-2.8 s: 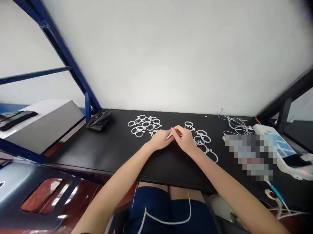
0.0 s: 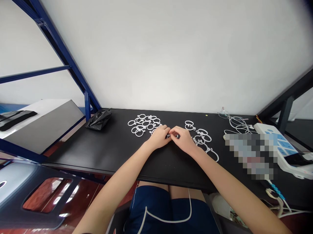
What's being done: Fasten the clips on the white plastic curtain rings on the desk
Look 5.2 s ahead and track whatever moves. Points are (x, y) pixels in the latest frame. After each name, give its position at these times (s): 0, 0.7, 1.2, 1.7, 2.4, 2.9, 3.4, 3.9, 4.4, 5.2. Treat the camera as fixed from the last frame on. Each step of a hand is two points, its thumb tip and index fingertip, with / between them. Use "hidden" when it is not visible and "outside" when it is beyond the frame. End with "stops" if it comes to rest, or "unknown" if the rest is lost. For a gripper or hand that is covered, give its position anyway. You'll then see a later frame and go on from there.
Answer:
white plastic curtain ring: (169, 135) (169, 135) (169, 135) (169, 135) (170, 131) (171, 130) (172, 129) (172, 130) (172, 131) (166, 129)
left hand: (171, 136)/(170, 136) (170, 137)/(169, 137) (171, 136)/(170, 136) (172, 137)/(174, 131) (175, 134)/(174, 129) (175, 133)/(175, 127) (176, 133)/(176, 129) (177, 134)/(177, 130) (177, 134)/(177, 130) (169, 131)/(167, 127)
right hand: (173, 134)/(169, 135) (172, 135)/(169, 137) (172, 133)/(169, 134) (170, 133)/(169, 134) (172, 131)/(171, 132) (175, 127)/(174, 128) (173, 128)/(172, 129) (173, 128)/(173, 130) (173, 128)/(173, 130) (173, 131)/(172, 132)

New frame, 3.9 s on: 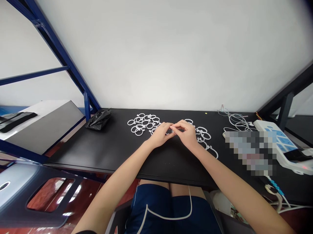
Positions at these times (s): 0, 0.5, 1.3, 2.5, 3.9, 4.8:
white plastic curtain ring: (171, 129) (171, 129) (166, 128) (166, 129) (166, 127) (165, 125)
left hand: (176, 133)/(176, 129) (176, 133)/(176, 128) (168, 130)/(166, 126) (168, 131)/(165, 128) (168, 129)/(166, 125) (168, 128)/(166, 123)
right hand: (172, 127)/(172, 129) (172, 126)/(172, 129) (172, 129)/(172, 130) (170, 132)/(169, 133) (169, 132)/(169, 128) (169, 136)/(168, 138)

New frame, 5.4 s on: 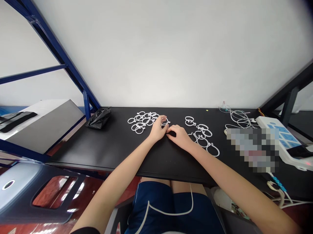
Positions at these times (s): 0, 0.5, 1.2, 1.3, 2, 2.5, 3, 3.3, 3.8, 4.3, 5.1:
white plastic curtain ring: (164, 122) (159, 117) (162, 121) (162, 120) (160, 120) hidden hidden hidden hidden hidden hidden
white plastic curtain ring: (189, 118) (189, 118) (189, 118) (189, 118) (186, 118) (186, 117) (235, 138) (214, 135) (200, 112) (179, 121) (178, 124)
small pile of white curtain rings: (203, 136) (203, 136) (203, 136) (203, 136) (203, 136) (203, 136) (203, 136) (200, 135) (189, 123) (195, 123) (195, 123)
left hand: (167, 125)/(167, 118) (165, 116)/(161, 114) (165, 123)/(164, 116) (165, 124)/(165, 117) (162, 124)/(163, 117) (162, 124)/(162, 117) (160, 123)/(161, 117) (159, 124)/(160, 117) (159, 123)/(161, 120) (165, 125)/(171, 118) (181, 128)/(181, 124)
right hand: (168, 134)/(167, 135) (169, 133)/(168, 133) (166, 136)/(163, 130) (169, 133)/(165, 129) (178, 124)/(180, 121) (183, 116)/(182, 115) (212, 148)/(218, 133) (196, 145)/(206, 128) (185, 121)/(193, 107) (180, 122)/(178, 114) (179, 124)/(176, 115)

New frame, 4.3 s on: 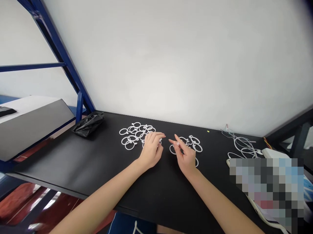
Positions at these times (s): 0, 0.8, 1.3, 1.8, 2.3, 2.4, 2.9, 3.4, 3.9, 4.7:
white plastic curtain ring: (175, 143) (173, 147) (173, 146) (173, 147) (173, 147) (173, 147) (172, 148) (161, 135) (153, 131) hidden
left hand: (158, 144)/(166, 138) (176, 150)/(177, 145) (177, 151)/(171, 151) (177, 151)/(169, 151) (176, 152)/(169, 152) (176, 152)/(169, 153) (176, 152)/(170, 154) (168, 134)/(163, 135) (155, 131)/(153, 132) (162, 130)/(162, 131)
right hand: (176, 144)/(175, 134) (175, 147)/(172, 136) (173, 149)/(172, 146) (173, 148)/(172, 148) (173, 148)/(171, 151) (173, 148)/(172, 151) (173, 149)/(172, 153) (179, 144)/(177, 143) (171, 151)/(168, 148) (175, 149)/(170, 150)

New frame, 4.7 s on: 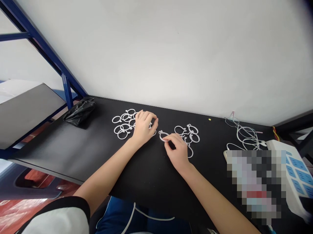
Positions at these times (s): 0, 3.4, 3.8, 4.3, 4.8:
white plastic curtain ring: (164, 136) (178, 147) (177, 141) (173, 136) (173, 132)
left hand: (156, 119)/(156, 120) (179, 155)/(178, 143) (175, 145)/(179, 138) (172, 139)/(177, 133) (171, 137)/(178, 127)
right hand: (169, 140)/(163, 142) (167, 140)/(176, 145) unknown

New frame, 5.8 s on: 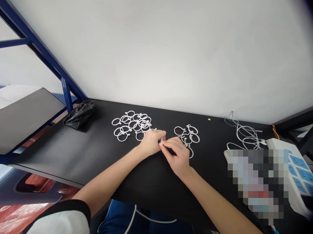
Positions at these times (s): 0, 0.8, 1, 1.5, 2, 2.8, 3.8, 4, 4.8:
white plastic curtain ring: (161, 140) (161, 139) (159, 133) (148, 126) hidden hidden hidden hidden hidden
white plastic curtain ring: (179, 131) (179, 131) (179, 131) (179, 131) (180, 131) (169, 136) (164, 134) (166, 138) (165, 144)
left hand: (161, 141)/(160, 143) (165, 135)/(162, 140) (167, 130)/(162, 131) (155, 128)/(149, 125) (158, 126)/(157, 125) (166, 136)/(167, 136) (164, 128)/(156, 141) (166, 132)/(158, 145) (177, 145)/(172, 143)
right hand: (164, 145)/(160, 145) (164, 143)/(162, 141) (166, 141)/(165, 138) (168, 140)/(166, 139) (166, 140)/(166, 134) (169, 139)/(166, 139) (169, 138)/(168, 137) (168, 139)/(169, 146) (172, 141)/(176, 153)

